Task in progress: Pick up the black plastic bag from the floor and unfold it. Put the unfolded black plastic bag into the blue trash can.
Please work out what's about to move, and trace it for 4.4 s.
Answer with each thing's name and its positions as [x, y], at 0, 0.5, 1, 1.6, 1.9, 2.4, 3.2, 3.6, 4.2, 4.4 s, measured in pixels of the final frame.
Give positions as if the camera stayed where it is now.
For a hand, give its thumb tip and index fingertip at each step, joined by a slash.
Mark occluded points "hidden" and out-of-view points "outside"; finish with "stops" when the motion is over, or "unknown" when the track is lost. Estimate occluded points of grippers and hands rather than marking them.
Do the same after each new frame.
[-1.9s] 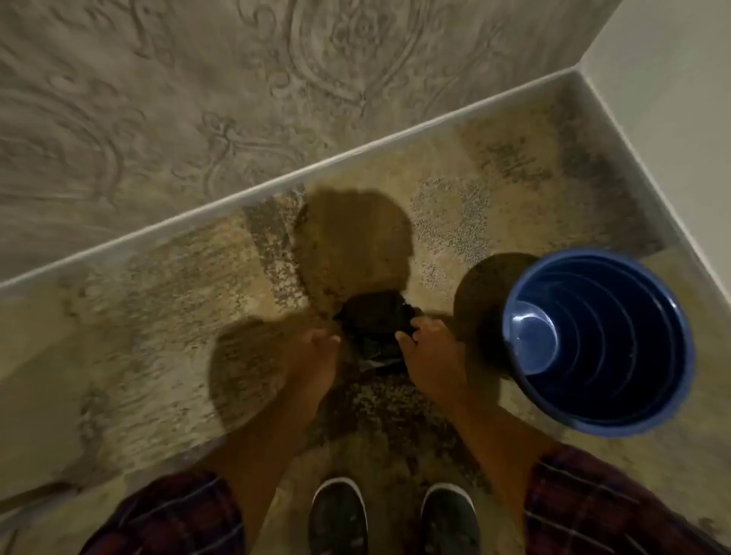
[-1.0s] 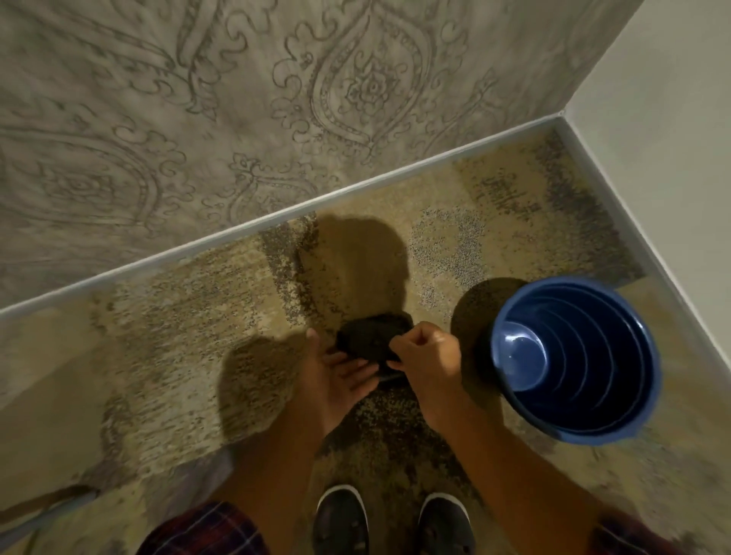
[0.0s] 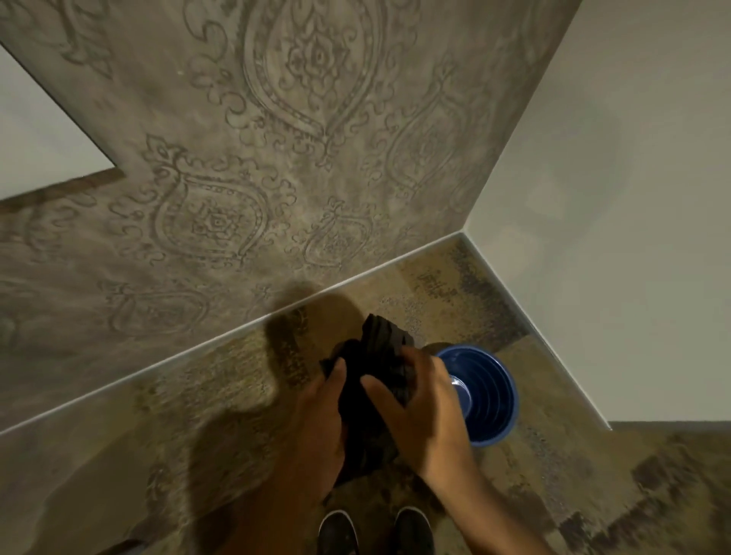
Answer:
black plastic trash bag: [368, 395] [363, 387] [383, 359] [455, 371] [488, 359] [530, 359] [483, 409] [465, 383] [457, 427] [451, 427]
left hand: [340, 361]/[360, 356] [312, 359]/[330, 351] [319, 313]/[340, 299] [402, 318]/[437, 312] [406, 294]/[456, 298] [437, 329]/[436, 337] [431, 377]/[437, 391] [424, 376]/[436, 367] [355, 364]/[364, 347] [311, 334]/[321, 322]
right hand: [363, 379]/[392, 345] [424, 385]/[410, 387] [499, 406]/[488, 372] [493, 341]/[492, 322] [536, 325]/[524, 327] [642, 333]/[631, 297] [618, 416]/[610, 388] [594, 458]/[570, 440] [519, 372]/[518, 374] [553, 391]/[563, 392]

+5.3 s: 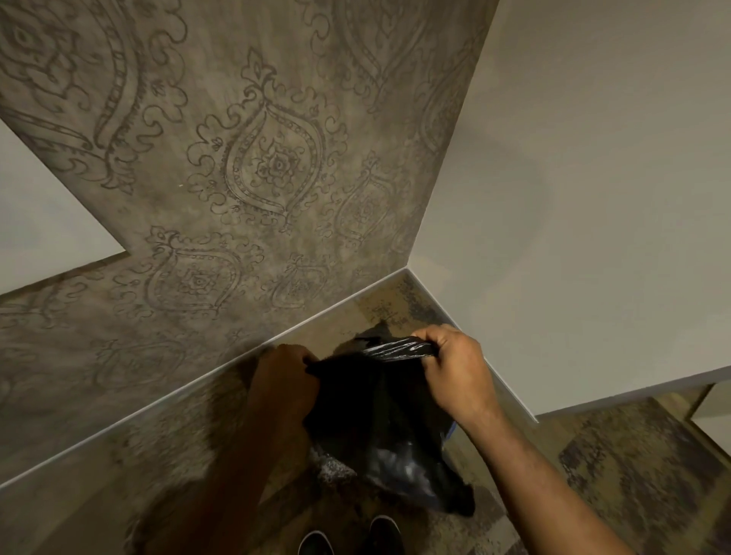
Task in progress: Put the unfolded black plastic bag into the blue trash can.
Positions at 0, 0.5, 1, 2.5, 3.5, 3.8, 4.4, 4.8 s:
black plastic trash bag: [383, 421] [363, 415] [355, 462] [367, 462] [439, 402] [444, 408] [423, 390] [418, 385]
left hand: [303, 374]/[318, 364] [318, 360]/[330, 343] [357, 400]/[354, 371] [343, 386]/[355, 378] [388, 363]/[384, 373] [387, 374]/[390, 368] [397, 367]/[388, 376] [380, 348]/[389, 358]
right hand: [429, 357]/[405, 347] [422, 357]/[452, 302] [397, 363]/[391, 365] [350, 448]/[352, 421] [519, 401]/[511, 398] [510, 404]/[503, 402] [470, 376]/[469, 393] [462, 364]/[451, 376]

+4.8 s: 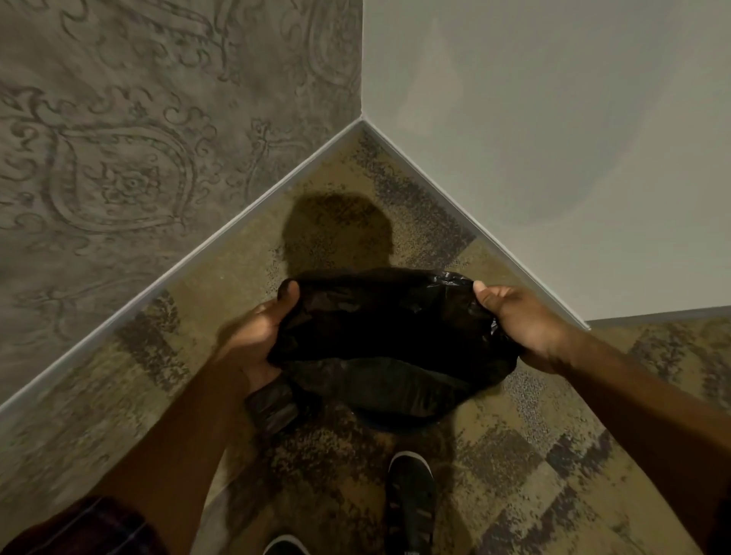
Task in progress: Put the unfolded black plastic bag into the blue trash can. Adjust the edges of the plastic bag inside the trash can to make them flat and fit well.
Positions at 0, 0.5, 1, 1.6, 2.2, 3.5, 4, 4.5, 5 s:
black plastic trash bag: [391, 343] [395, 341] [394, 329] [398, 342] [408, 354] [397, 351] [402, 348] [397, 355] [400, 346]
left hand: [298, 285]/[324, 298] [325, 317]/[319, 328] [330, 298]/[320, 312] [340, 339]/[335, 343] [334, 413]/[333, 409] [335, 348]/[324, 349] [336, 352]/[312, 339] [405, 399]/[390, 360] [401, 373]/[392, 365]
right hand: [477, 283]/[458, 310] [462, 322]/[463, 339] [452, 297]/[455, 315] [468, 354]/[473, 351] [489, 383]/[479, 378] [417, 338]/[412, 324] [380, 339]/[371, 328] [389, 312]/[387, 312] [405, 367]/[406, 348]

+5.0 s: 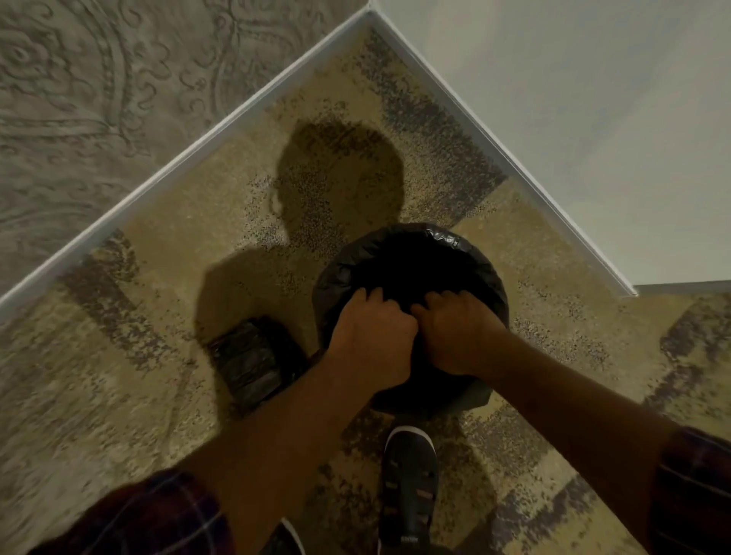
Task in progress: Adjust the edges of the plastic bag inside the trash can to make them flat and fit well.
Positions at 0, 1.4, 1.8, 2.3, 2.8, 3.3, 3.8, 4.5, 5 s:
black plastic trash bag: [411, 311] [410, 316] [414, 320] [413, 316] [408, 317] [412, 324] [416, 328] [367, 115] [352, 96]
blue trash can: [411, 318] [411, 318] [411, 318] [411, 318] [411, 318] [411, 326] [413, 333] [366, 129] [354, 110]
left hand: [412, 347]/[400, 335] [398, 365]/[383, 307] [341, 342]/[323, 327] [351, 378]/[318, 378] [366, 392]/[346, 386] [338, 350]/[321, 334] [345, 351]/[324, 330] [293, 142]/[282, 134] [289, 119]/[283, 118]
right hand: [416, 338]/[417, 313] [442, 296]/[437, 282] [464, 374]/[482, 360] [509, 352]/[536, 349] [493, 298]/[484, 284] [451, 253]/[454, 246] [497, 343]/[489, 350] [456, 124]/[451, 138] [430, 105]/[424, 102]

